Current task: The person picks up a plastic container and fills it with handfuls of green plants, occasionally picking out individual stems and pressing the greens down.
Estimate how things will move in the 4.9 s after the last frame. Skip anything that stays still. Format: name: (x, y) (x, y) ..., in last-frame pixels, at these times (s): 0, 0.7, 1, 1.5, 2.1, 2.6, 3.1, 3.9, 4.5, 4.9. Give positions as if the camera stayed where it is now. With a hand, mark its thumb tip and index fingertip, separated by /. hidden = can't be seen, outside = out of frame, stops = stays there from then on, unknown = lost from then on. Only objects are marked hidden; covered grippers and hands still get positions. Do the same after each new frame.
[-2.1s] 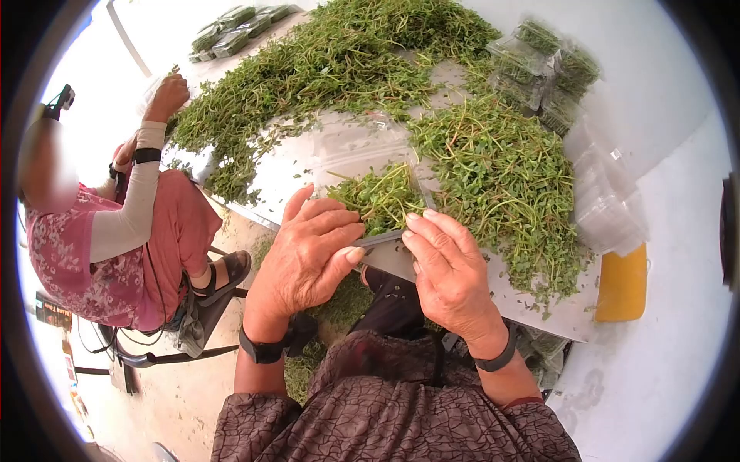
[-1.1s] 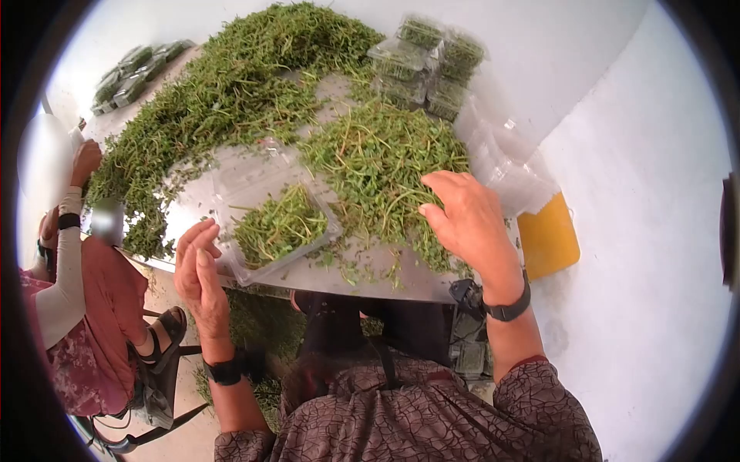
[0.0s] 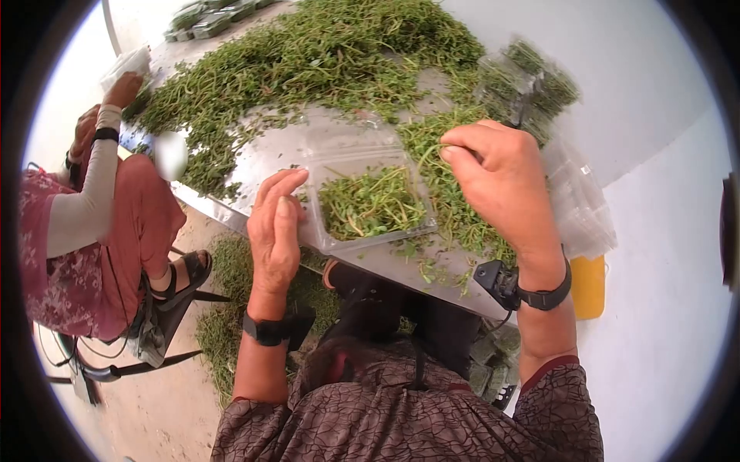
small pinch of green stems: (441, 147) (348, 182) hidden hidden hidden hidden hidden hidden hidden hidden
leafy green sprig: hidden hidden hidden hidden hidden hidden (532, 127) (399, 170) (334, 195) hidden
left hand: (282, 198)/(300, 175) (288, 198)/(303, 174) (292, 198)/(302, 175) (291, 199)/(303, 174) (299, 204)/(301, 173) (302, 205)/(302, 173) (301, 204)/(302, 173) (302, 203)/(303, 173) stops
right hand: (454, 150)/(450, 147) (376, 189)/(368, 170) (357, 212)/(348, 202) (362, 219)/(354, 198) (361, 206)/(365, 202) (516, 142)/(519, 142) (544, 128)/(539, 127) (420, 155)/(412, 157) (350, 191)/(335, 180) (382, 194)/(365, 174)

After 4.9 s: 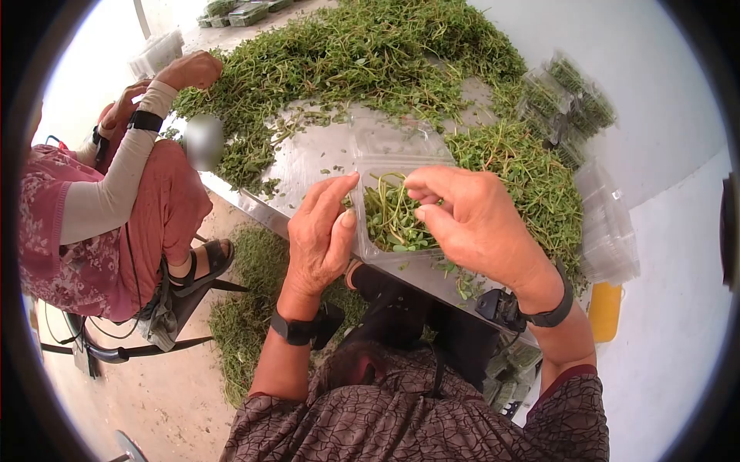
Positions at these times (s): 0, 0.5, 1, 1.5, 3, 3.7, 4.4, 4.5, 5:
small green sprig: hidden hidden hidden hidden (564, 164) (562, 124) hidden hidden hidden
right hand: (432, 208)/(416, 186) (404, 240)/(388, 231) (409, 237)/(388, 221) (448, 215)/(427, 200) (574, 175)/(572, 177) (572, 141)/(563, 137) (488, 223)/(485, 201) (461, 234)/(465, 212) (467, 274)/(474, 258)

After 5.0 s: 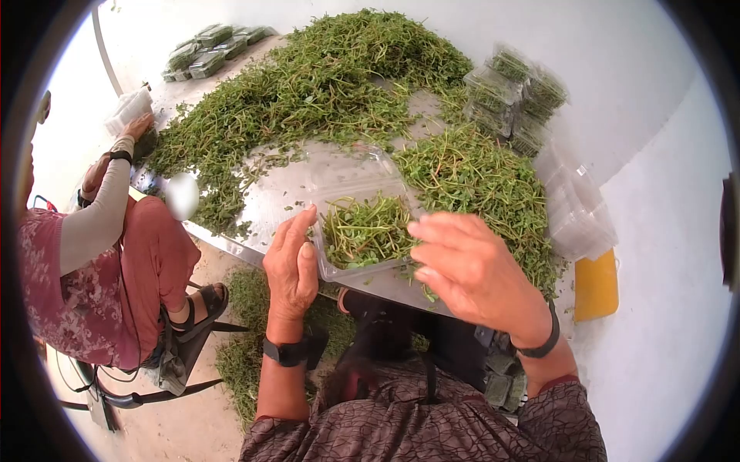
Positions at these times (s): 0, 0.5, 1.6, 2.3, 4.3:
short green stem: hidden hidden (500, 173) (458, 161) hidden
right hand: (418, 278)/(423, 261) (419, 341)/(419, 325) (511, 182)/(510, 182) (467, 170)/(459, 160) (620, 456)/(622, 433)

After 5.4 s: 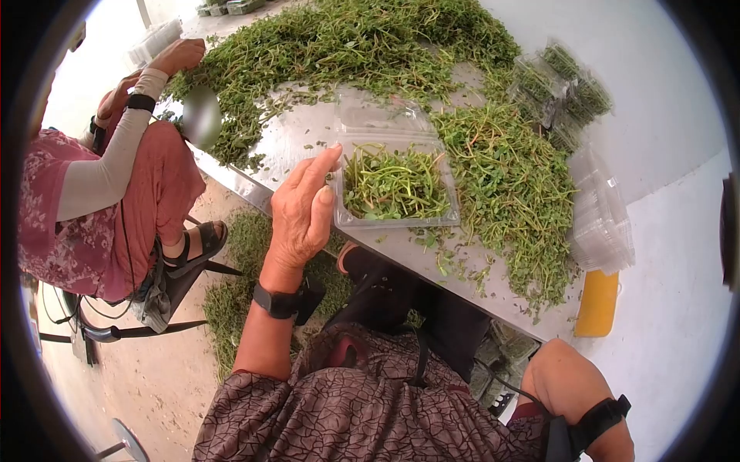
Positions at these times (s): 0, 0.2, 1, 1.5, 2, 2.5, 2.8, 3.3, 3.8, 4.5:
long green stems: hidden hidden hidden (527, 206) (562, 185) (450, 137) (403, 163) hidden hidden hidden
left hand: (330, 184)/(336, 149) (330, 184)/(336, 148) (327, 185)/(334, 145) (326, 185)/(332, 145) (328, 185)/(332, 147) (331, 185)/(334, 149) (331, 184)/(336, 150) (332, 186)/(335, 149) (323, 187)/(332, 153) (399, 194)/(392, 173)
right hand: outside outside (561, 268)/(571, 244) (533, 216)/(539, 219) (592, 205)/(592, 209) (511, 152)/(508, 147) (445, 159)/(439, 147) (421, 194)/(409, 177) (433, 205)/(424, 182) (411, 244)/(415, 212)

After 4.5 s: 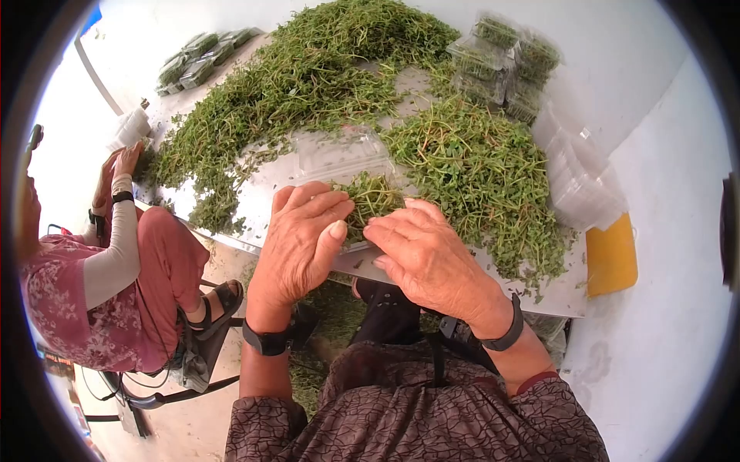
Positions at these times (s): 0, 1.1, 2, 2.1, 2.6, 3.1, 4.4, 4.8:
left hand: (349, 225)/(347, 205) (294, 208)/(320, 182) (290, 221)/(294, 205) (295, 222)/(297, 206) (304, 227)/(314, 208) (285, 244)/(284, 221) (343, 251)/(340, 227) (313, 245)/(310, 222)
right hand: (379, 263)/(373, 234) (420, 242)/(415, 205) (383, 236)/(394, 214) (383, 236)/(392, 212) (381, 244)/(385, 216) (376, 241)/(376, 206) (346, 236)/(357, 212) (441, 183)/(439, 168)

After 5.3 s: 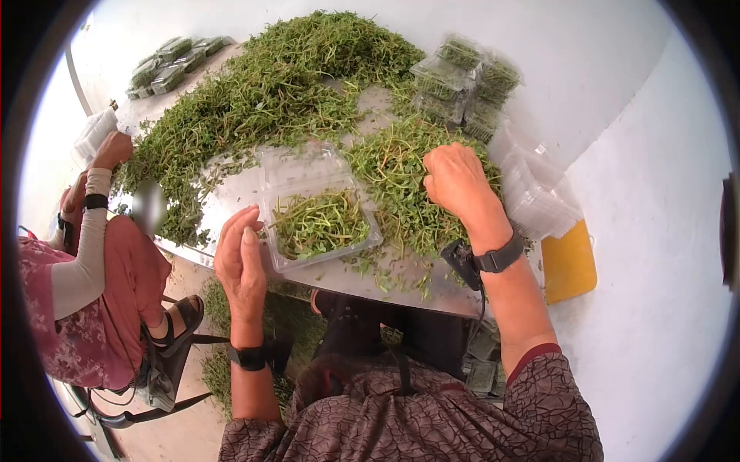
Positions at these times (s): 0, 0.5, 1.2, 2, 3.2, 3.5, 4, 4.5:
small bunch of leafy greens: (422, 182) (443, 150) (324, 158) hidden hidden hidden hidden hidden
right hand: (432, 175)/(442, 176) (463, 148)/(455, 145) (353, 159)/(348, 153) (354, 257)/(353, 235) (364, 278)/(360, 246) (375, 280)/(370, 243) stops

